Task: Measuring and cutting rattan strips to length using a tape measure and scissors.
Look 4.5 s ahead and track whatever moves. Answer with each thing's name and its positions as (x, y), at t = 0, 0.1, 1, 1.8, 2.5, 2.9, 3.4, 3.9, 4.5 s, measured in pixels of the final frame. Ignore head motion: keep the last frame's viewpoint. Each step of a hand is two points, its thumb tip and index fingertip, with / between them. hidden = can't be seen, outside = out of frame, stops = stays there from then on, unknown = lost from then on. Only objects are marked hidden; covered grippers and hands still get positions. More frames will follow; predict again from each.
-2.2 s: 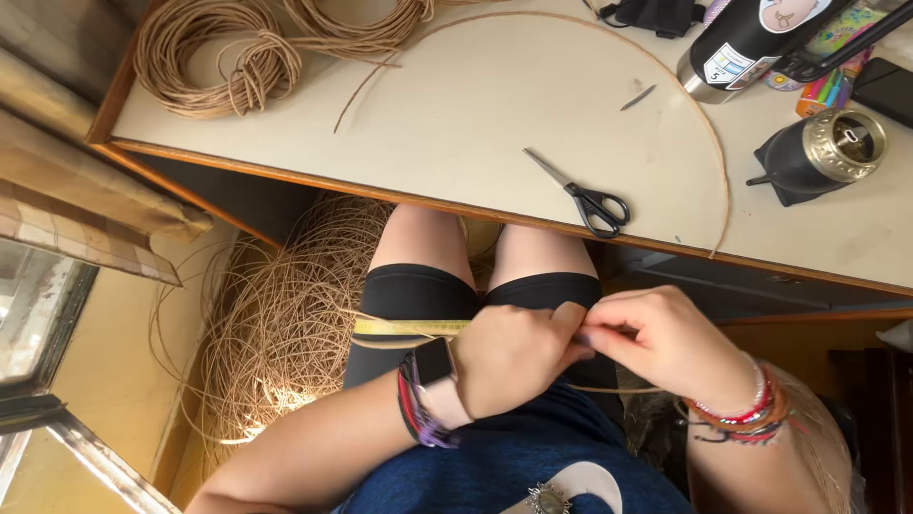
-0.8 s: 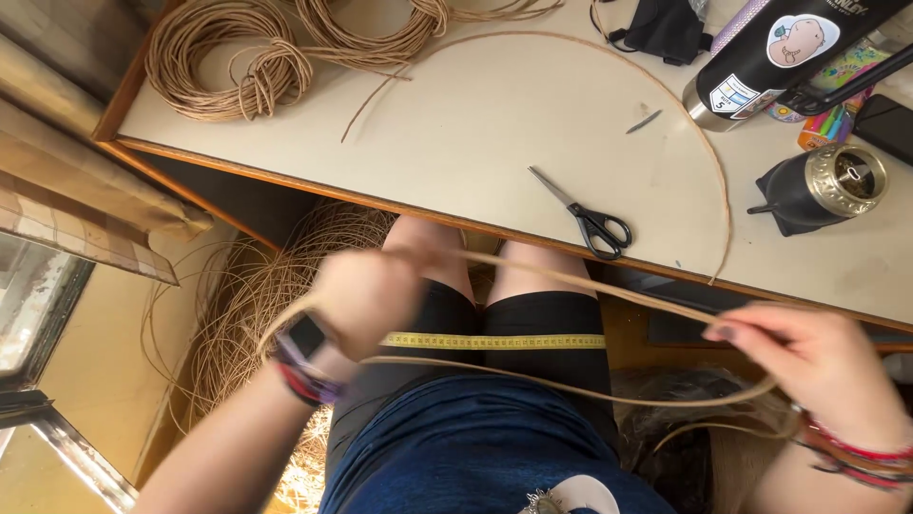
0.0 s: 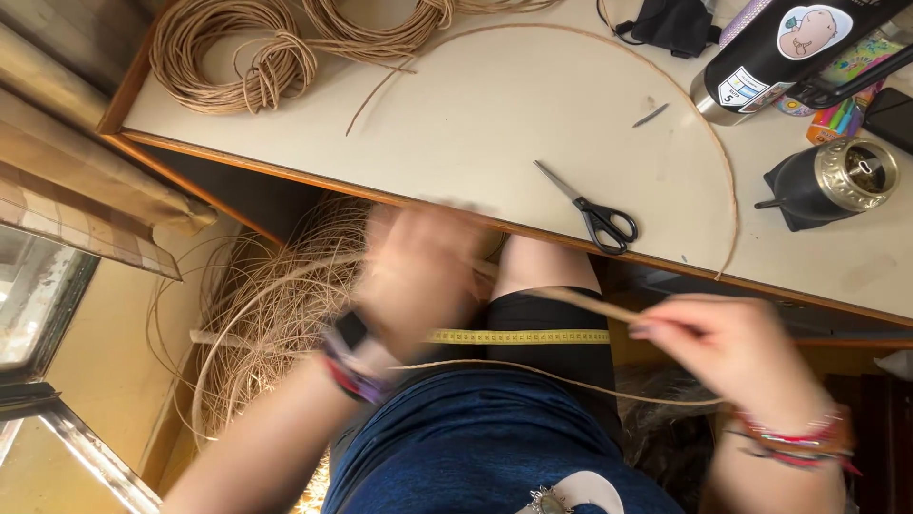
bunch of long rattan strips: (556, 294) (572, 338) (567, 286) (570, 330) (586, 336) (563, 298) (548, 271) (554, 297) (550, 298)
left hand: (440, 267)/(454, 245) (573, 351)/(564, 301) (428, 275)/(433, 281) (567, 353)/(547, 303) (579, 340)/(557, 324) (445, 264)/(455, 257) (443, 281)/(436, 265) (444, 289)/(454, 292) (537, 305)/(532, 312)
right hand: (647, 330)/(635, 331) (595, 337)/(592, 341) (714, 337)/(699, 337) (606, 343)/(612, 346) (603, 334)/(604, 336) (649, 328)/(640, 323) (665, 326)/(654, 325) (660, 331)/(647, 335) (611, 263)/(601, 250)

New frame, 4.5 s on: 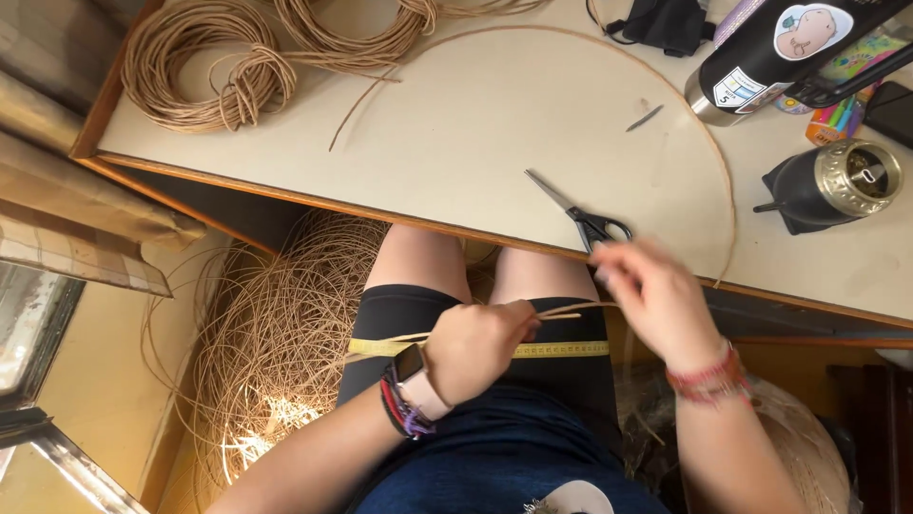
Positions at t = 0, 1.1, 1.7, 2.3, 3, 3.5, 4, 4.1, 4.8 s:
black-handled scissors: (583, 220) (557, 328) (577, 251) (564, 221) stops
bunch of long rattan strips: (542, 314) (511, 319) (496, 310) (490, 254) (523, 285) (517, 312) (560, 302) (553, 300) (560, 306)
left hand: (529, 322)/(524, 328) (499, 329)/(498, 336) (492, 323)/(502, 343) (492, 261)/(518, 275) (508, 248)/(525, 250) (442, 279)/(423, 309) (435, 308)/(453, 303) (401, 288)/(428, 284) (412, 288)/(424, 276)
right hand: (604, 276)/(593, 262) (557, 383)/(530, 347) (576, 300)/(576, 266) (540, 289)/(523, 305) (541, 304)/(527, 312) (612, 342)/(622, 370) (670, 342)/(678, 361) (689, 340)/(708, 365) (658, 352)/(654, 356)

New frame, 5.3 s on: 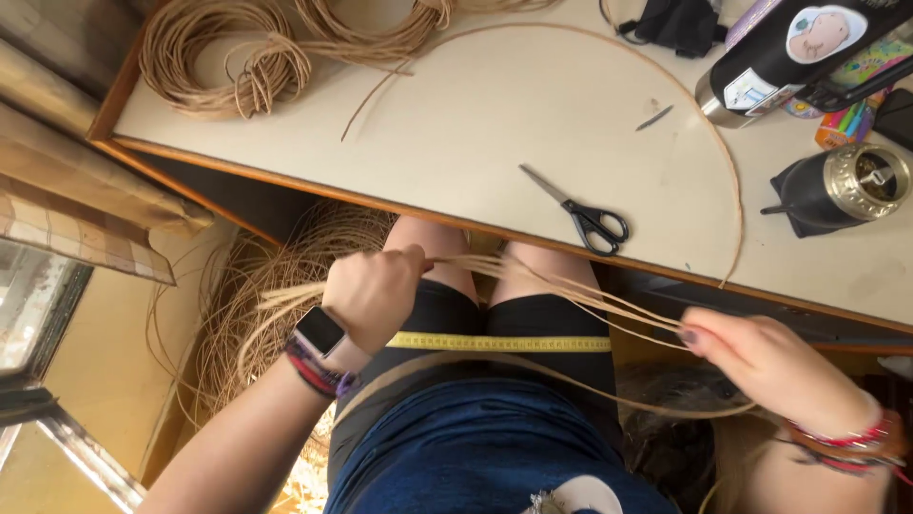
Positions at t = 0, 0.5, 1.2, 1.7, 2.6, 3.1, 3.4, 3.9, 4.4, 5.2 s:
bunch of long rattan strips: (556, 284) (562, 285) (563, 282) (572, 280) (577, 342) (551, 314) (571, 297) (570, 318) (572, 330) (552, 287)
left hand: (421, 269)/(409, 272) (435, 274)/(444, 280) (428, 273)/(395, 274) (460, 231)/(443, 237) (575, 356)/(551, 312) (487, 309)/(463, 294) (482, 302)/(473, 315) (520, 315)/(496, 329) (555, 331)/(536, 322) (458, 290)/(448, 283)
right hand: (687, 337)/(695, 349) (686, 320)/(688, 335) (705, 335)/(706, 342) (696, 336)/(700, 348) (603, 347)/(609, 349) (643, 342)/(639, 339) (660, 331)/(652, 335) (633, 336)/(631, 339) (593, 336)/(604, 340) (643, 329)/(644, 338)

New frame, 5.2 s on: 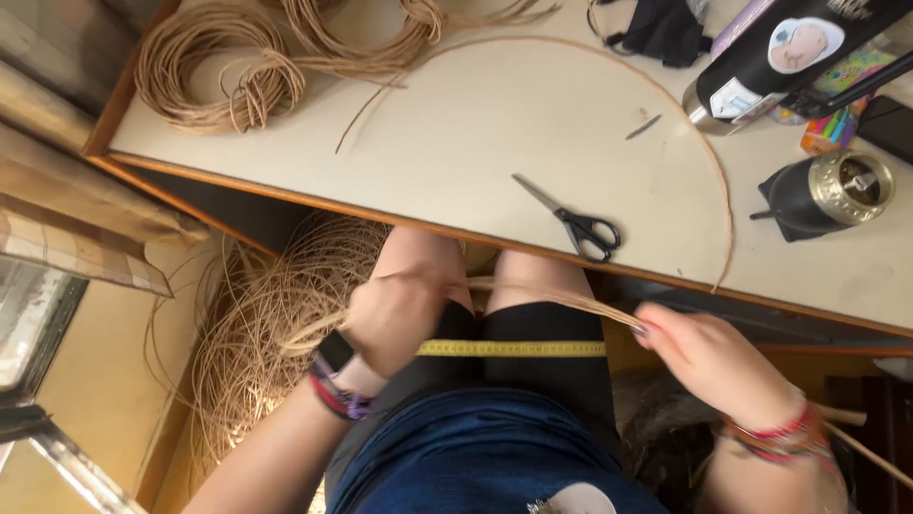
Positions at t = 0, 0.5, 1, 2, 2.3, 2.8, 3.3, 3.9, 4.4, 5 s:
black-handled scissors: (572, 220) (572, 220) (572, 220) (561, 319) (551, 327) (564, 315) (597, 209) stops
bunch of long rattan strips: (549, 293) (553, 320) (550, 309) (499, 302) (511, 337) (516, 321) (498, 296) (515, 287) (516, 290) (523, 297)
left hand: (455, 297)/(445, 291) (466, 324)/(463, 329) (541, 323)/(535, 320) (494, 307)/(492, 331) (503, 350)/(503, 373) (511, 339)/(509, 356) (500, 311)/(495, 336) (513, 297)/(515, 324) (518, 298)/(524, 323) (525, 302)/(521, 337)
right hand: (641, 334)/(642, 344) (642, 340)/(643, 353) (603, 276)/(588, 260) (566, 368)/(542, 349) (562, 364)/(539, 361) (577, 343)/(557, 346) (582, 256)/(567, 226) (559, 279)/(543, 250) (557, 287)/(539, 260) (527, 294)/(525, 293)

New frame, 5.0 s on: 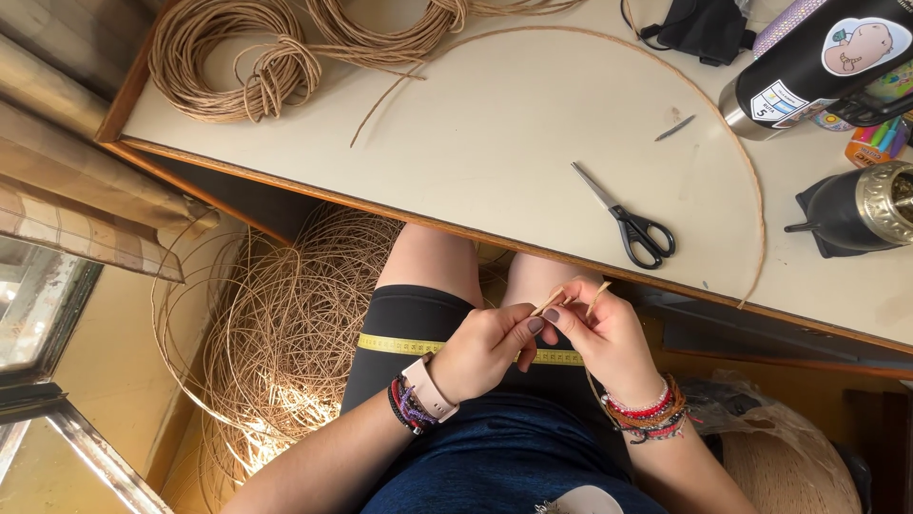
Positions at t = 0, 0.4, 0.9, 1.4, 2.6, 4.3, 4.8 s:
bunch of long rattan strips: (541, 310) (536, 309) (544, 317) (517, 278) (534, 294) (583, 372) (561, 312)
left hand: (543, 316)/(537, 352) (535, 315)/(544, 340) (540, 324)/(551, 346) (521, 286)/(545, 281) (428, 234)/(430, 270) (588, 382)/(579, 337) (463, 313)/(453, 272)
right hand: (544, 306)/(542, 305) (567, 301)/(561, 295) (571, 302)/(566, 294) (557, 315)/(563, 285) (651, 369)/(643, 389) (603, 376)/(619, 388) (676, 367)/(682, 376)

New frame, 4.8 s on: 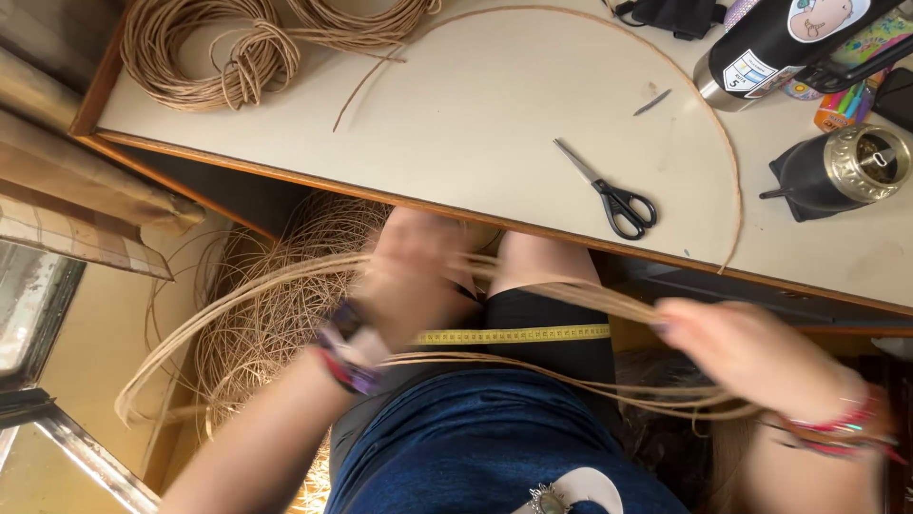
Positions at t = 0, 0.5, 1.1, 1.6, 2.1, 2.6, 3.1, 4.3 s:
bunch of long rattan strips: (549, 284) (562, 276) (564, 278) (574, 292) (571, 323) (550, 310) (556, 261) (536, 284)
left hand: (453, 290)/(440, 250) (401, 259)/(384, 261) (399, 269)/(421, 265) (493, 292)/(487, 295) (573, 342)/(562, 300) (501, 326)/(497, 272) (418, 272)/(396, 265) (416, 290)/(406, 291)
right hand: (662, 331)/(668, 340) (744, 327)/(737, 322) (724, 325)/(752, 351) (672, 322)/(659, 306) (590, 322)/(588, 330) (621, 330)/(631, 338) (719, 327)/(723, 335) (656, 326)/(661, 331)

